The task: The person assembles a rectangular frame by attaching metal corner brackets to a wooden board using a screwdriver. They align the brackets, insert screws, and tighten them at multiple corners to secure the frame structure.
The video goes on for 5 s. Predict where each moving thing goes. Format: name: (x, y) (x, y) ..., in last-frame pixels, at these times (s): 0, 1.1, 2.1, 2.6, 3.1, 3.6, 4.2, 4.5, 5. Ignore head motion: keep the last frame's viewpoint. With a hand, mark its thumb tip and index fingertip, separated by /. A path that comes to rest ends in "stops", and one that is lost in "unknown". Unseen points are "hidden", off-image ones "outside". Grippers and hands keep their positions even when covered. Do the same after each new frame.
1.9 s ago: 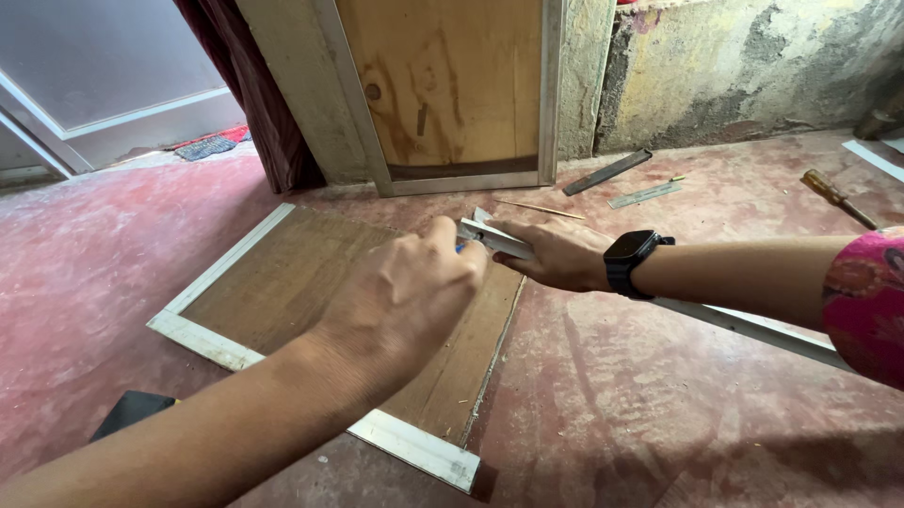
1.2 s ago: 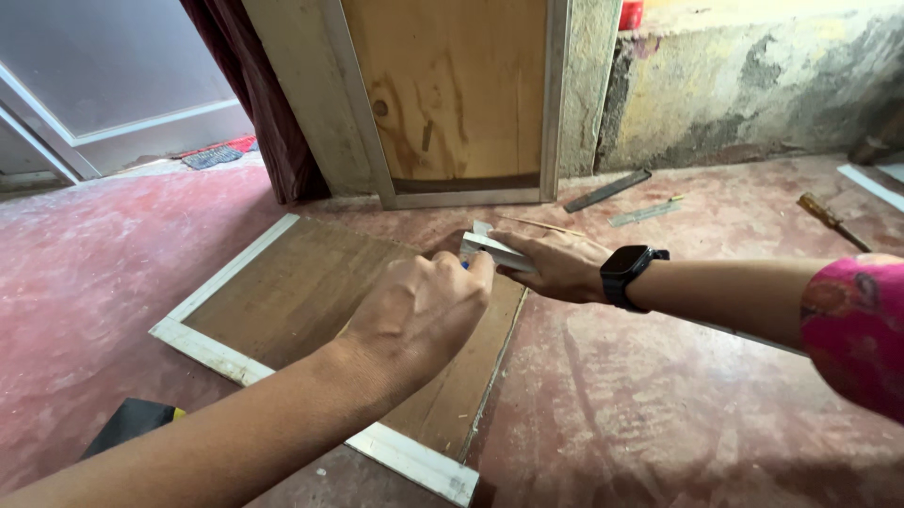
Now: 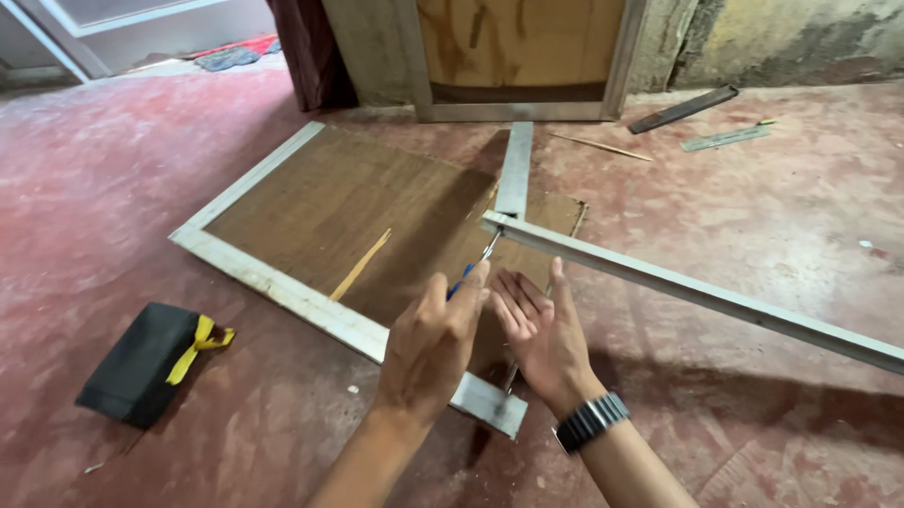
blue-handled screwdriver: (472, 268) (473, 280) (529, 224) (551, 225) (566, 236) (568, 217) (549, 260) (532, 272) (517, 282)
L-shaped aluminium frame piece: (607, 262) (594, 257) (676, 215) (700, 216) (688, 226) (683, 233) (660, 246) (650, 250) (628, 279)
left hand: (480, 300)/(481, 263) (474, 316)/(460, 271) (532, 266)/(515, 207) (558, 262)/(535, 213) (574, 266)/(553, 226) (569, 269)/(551, 236) (556, 284)/(546, 252) (529, 272)/(532, 269) (507, 321)/(503, 282)
right hand: (560, 270)/(516, 277) (537, 223)/(520, 224) (605, 161)/(557, 161) (622, 166)/(577, 171) (611, 182)/(569, 184) (605, 192)/(567, 195) (585, 211)/(552, 218) (575, 215)/(552, 221) (558, 248)/(543, 250)

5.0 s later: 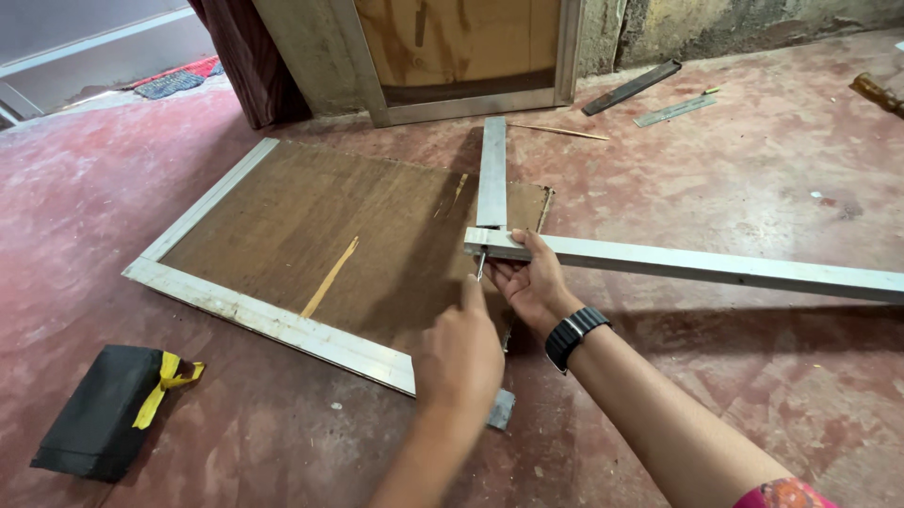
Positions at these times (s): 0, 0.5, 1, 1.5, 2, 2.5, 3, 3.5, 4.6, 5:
blue-handled screwdriver: (479, 271) (469, 305) (473, 313) (480, 317) (475, 295) (479, 315) stops
L-shaped aluminium frame piece: (590, 254) (585, 267) (585, 266) (587, 268) (588, 270) (588, 273) (589, 274) (585, 273) stops
left hand: (474, 312)/(465, 272) (469, 310)/(468, 296) (465, 348)/(481, 304) (487, 314)/(491, 317) (479, 317)/(464, 302) (472, 310)/(490, 318) (483, 325)/(470, 319) (492, 323)/(492, 318) (472, 321)/(477, 311) (496, 322)/(469, 315)
right hand: (518, 232)/(504, 237) (513, 249)/(501, 254) (515, 247)/(505, 252) (513, 249)/(498, 256) stops

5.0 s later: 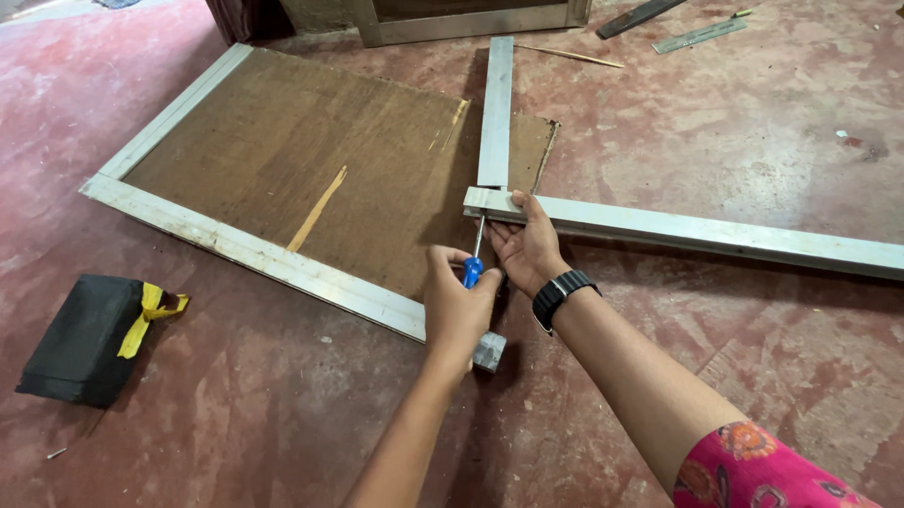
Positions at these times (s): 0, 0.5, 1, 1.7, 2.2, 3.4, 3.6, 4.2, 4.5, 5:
blue-handled screwdriver: (475, 262) (480, 259) (480, 259) (482, 244) (475, 246) (452, 263) (449, 268) (438, 287) (401, 262) (386, 236)
L-shaped aluminium frame piece: (588, 217) (590, 219) (598, 217) (634, 215) (643, 213) (582, 217) (567, 215) (556, 229) (535, 224) (542, 207)
left hand: (495, 265)/(466, 256) (465, 249)/(496, 246) (465, 238)/(500, 245) (487, 255)/(473, 244) (475, 257)/(464, 263) (463, 251)/(458, 259) (457, 269)/(454, 275) (425, 295)/(458, 293) (406, 280)/(392, 256) (390, 245)/(381, 223)
right hand: (520, 196)/(504, 199) (519, 195)/(501, 200) (489, 222)/(476, 233) (537, 218)/(545, 177) (539, 212)/(546, 175) (513, 181)/(538, 195) (486, 145)/(501, 179) (479, 154)/(480, 163) (476, 140)/(473, 150) (519, 118)/(515, 127)

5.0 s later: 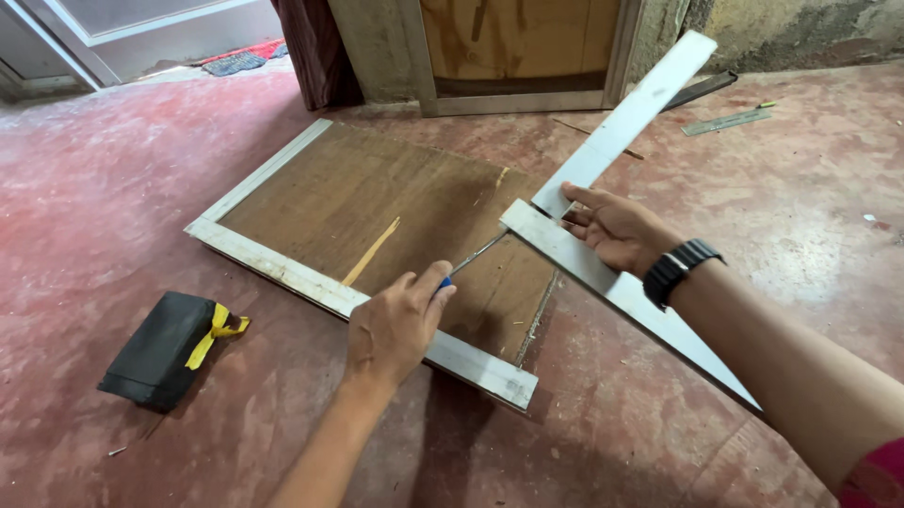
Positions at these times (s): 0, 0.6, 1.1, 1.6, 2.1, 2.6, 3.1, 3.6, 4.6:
blue-handled screwdriver: (449, 279) (450, 308) (466, 288) (478, 295) (480, 294) (473, 309) (480, 315) (486, 308) (503, 306)
L-shaped aluminium frame piece: (586, 265) (596, 290) (585, 320) (596, 335) (602, 341) (597, 352) (595, 353) (594, 342) (608, 347)
left hand: (453, 288)/(446, 268) (460, 314)/(454, 309) (495, 269)/(490, 289) (502, 287)/(501, 294) (502, 287)/(503, 283) (495, 301)/(494, 301) (510, 311)/(508, 315) (516, 297)/(514, 306) (524, 302)/(524, 297)
right hand: (569, 187)/(564, 194) (587, 206)/(577, 213) (565, 223)/(552, 227) (565, 193)/(575, 194) (605, 210)/(596, 185) (594, 242)/(577, 214) (537, 245)/(546, 273) (561, 245)/(550, 249) (589, 197)/(594, 205)

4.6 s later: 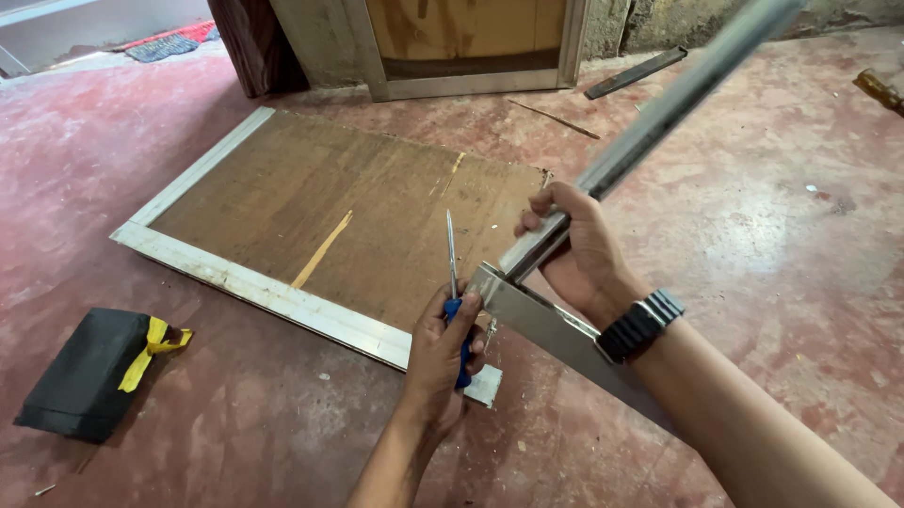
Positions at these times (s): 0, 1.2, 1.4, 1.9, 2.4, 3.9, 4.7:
blue-handled screwdriver: (455, 302) (460, 302) (460, 301) (465, 279) (467, 308) (454, 304) (472, 317)
L-shaped aluminium frame piece: (562, 336) (568, 331) (570, 332) (578, 313) (594, 274) (587, 283) (558, 277)
left hand: (476, 296)/(476, 291) (481, 294)/(483, 292) (490, 292)/(489, 291) (500, 269)/(496, 275) (476, 325)/(467, 273) (468, 312)/(463, 285) (481, 320)/(476, 301)
right hand: (535, 183)/(542, 191) (591, 166)/(552, 186) (555, 188)/(546, 201) (520, 227)/(530, 272) (532, 196)/(545, 241) (554, 198)/(539, 219) (539, 302)/(573, 241)

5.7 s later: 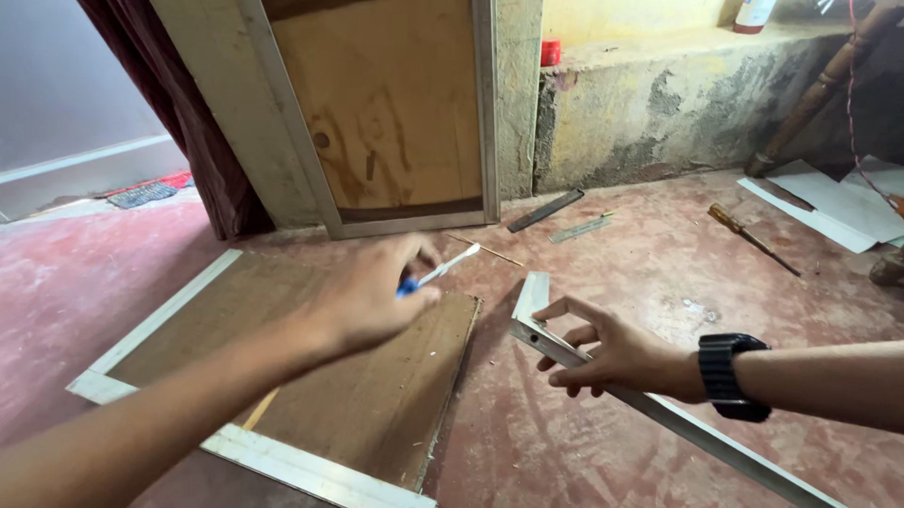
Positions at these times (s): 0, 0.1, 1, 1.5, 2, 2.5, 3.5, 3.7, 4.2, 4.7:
blue-handled screwdriver: (420, 281) (404, 314) (195, 422) outside (252, 473) (260, 400) (274, 459) (270, 457) (203, 354) (168, 259)
L-shaped aluminium frame piece: (572, 357) (568, 359) (529, 289) stops
wooden board with aluminium edging: (299, 360) (299, 360) (299, 360) (267, 376) (311, 356) (420, 325) (456, 326) (459, 322) (438, 273) (449, 219)
left hand: (441, 294)/(434, 264) (419, 345)/(409, 316) (223, 428)/(199, 432) (195, 478)/(193, 489) (288, 453)/(266, 458) (288, 416)/(263, 417) (306, 444)/(296, 458) (305, 440)/(293, 460) (253, 326)/(242, 352) (186, 263)/(187, 250)
right hand: (549, 378)/(539, 319) (547, 377)/(537, 318) (533, 352)/(519, 315) outside/(329, 473) (455, 471)/(430, 414) (635, 348)/(578, 320) (404, 453)/(370, 417) (350, 466)/(324, 416) (336, 371)/(288, 330) (327, 278)/(264, 233)

